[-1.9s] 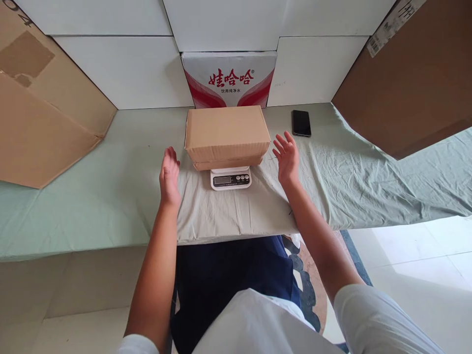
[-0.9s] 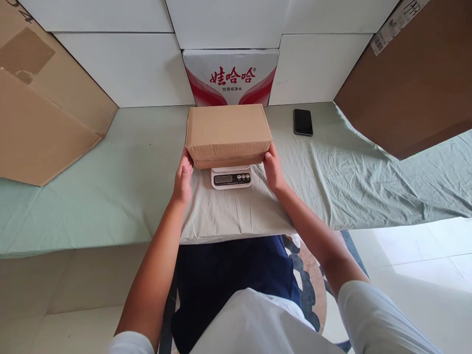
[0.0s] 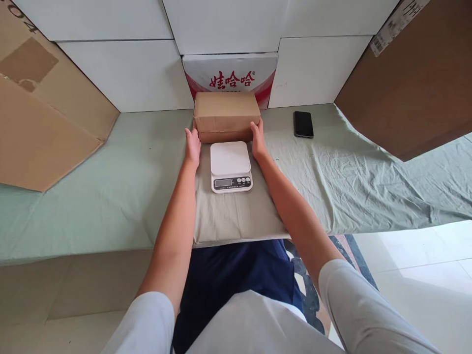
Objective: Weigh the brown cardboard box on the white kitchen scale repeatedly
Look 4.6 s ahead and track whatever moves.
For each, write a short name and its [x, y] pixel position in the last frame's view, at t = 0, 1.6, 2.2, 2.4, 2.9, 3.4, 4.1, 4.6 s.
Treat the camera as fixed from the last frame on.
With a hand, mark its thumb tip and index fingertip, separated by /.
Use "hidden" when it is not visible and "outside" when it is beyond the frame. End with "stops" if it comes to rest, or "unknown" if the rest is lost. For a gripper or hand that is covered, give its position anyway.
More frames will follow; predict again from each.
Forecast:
small brown cardboard box: [226, 116] [223, 101] [229, 139] stops
left hand: [183, 126]/[203, 118] [170, 124]/[195, 111] unknown
right hand: [253, 121]/[252, 113] [257, 111]/[253, 96] [261, 158]/[262, 136] [262, 158]/[261, 136] [261, 159]/[260, 137] [315, 146]/[314, 128] [294, 148]/[295, 132] unknown

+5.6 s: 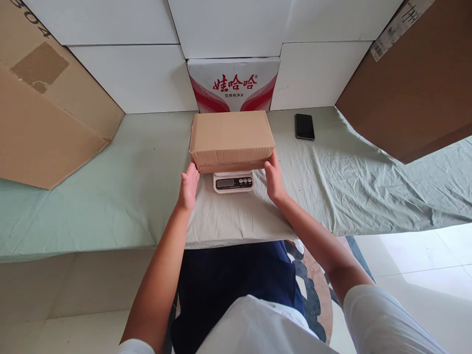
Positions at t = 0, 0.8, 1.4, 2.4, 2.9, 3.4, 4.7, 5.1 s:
small brown cardboard box: [232, 141] [232, 140] [232, 141] [233, 141] [232, 139] [223, 111] [228, 120] [228, 120]
left hand: [179, 173]/[202, 152] [179, 173]/[199, 152] [177, 173]/[197, 151] [182, 173]/[202, 152] [183, 170]/[202, 151] [181, 124]/[197, 120] [196, 132]/[201, 123] [191, 131]/[198, 125]
right hand: [266, 161]/[263, 141] [270, 160]/[271, 139] [272, 158]/[272, 140] [269, 159]/[266, 141] [268, 158]/[266, 138] [250, 117]/[253, 106] [259, 119]/[258, 120] [260, 123]/[259, 121]

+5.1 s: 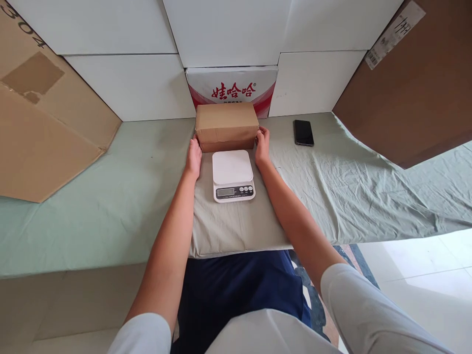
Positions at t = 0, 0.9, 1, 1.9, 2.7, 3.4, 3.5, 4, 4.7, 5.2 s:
small brown cardboard box: [227, 127] [227, 127] [226, 127] [223, 124] [231, 146] stops
right hand: [259, 130]/[258, 127] [256, 129]/[254, 125] [256, 129]/[253, 125] [247, 130]/[248, 119] [261, 166]/[263, 143] [263, 170]/[264, 147] [265, 169]/[264, 147] [268, 167]/[265, 147] [267, 168]/[265, 148] [273, 167]/[273, 145]

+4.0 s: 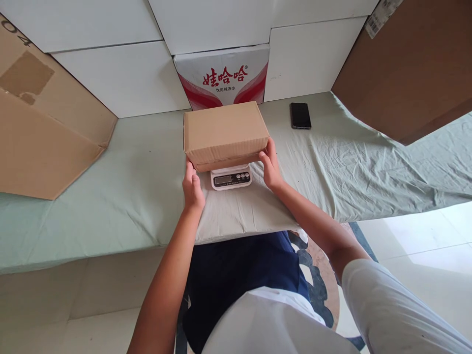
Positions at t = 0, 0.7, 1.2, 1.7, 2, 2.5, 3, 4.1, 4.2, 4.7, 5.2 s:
left hand: [193, 175]/[190, 152] [192, 174]/[189, 152] [180, 171]/[179, 152] [173, 170]/[176, 152] [173, 169]/[175, 152] [172, 168]/[176, 150] [174, 166]/[179, 148] unknown
right hand: [261, 152]/[259, 133] [261, 152]/[259, 134] [267, 151]/[267, 129] [275, 143]/[274, 128] [275, 142]/[273, 128] [281, 139]/[276, 130] [281, 138]/[275, 133] [280, 137]/[272, 134] stops

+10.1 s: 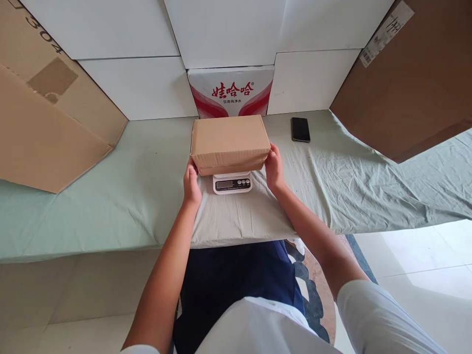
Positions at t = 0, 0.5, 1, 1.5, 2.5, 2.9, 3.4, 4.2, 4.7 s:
small brown cardboard box: [230, 145] [230, 144] [230, 145] [230, 145] [230, 145] [230, 144] [230, 145] [230, 145] [229, 126]
left hand: [189, 169]/[196, 152] [187, 169]/[197, 152] [185, 170]/[198, 152] [185, 171]/[198, 153] [186, 170]/[198, 153] [187, 170]/[198, 153] [187, 170]/[198, 153] [188, 170]/[199, 153] [179, 152]/[198, 133]
right hand: [272, 150]/[264, 143] [269, 153]/[262, 141] [267, 155]/[262, 141] [266, 155]/[261, 142] [265, 156]/[260, 143] [264, 156]/[260, 141] [264, 156]/[263, 139] [263, 157]/[261, 139] [265, 142]/[264, 122]

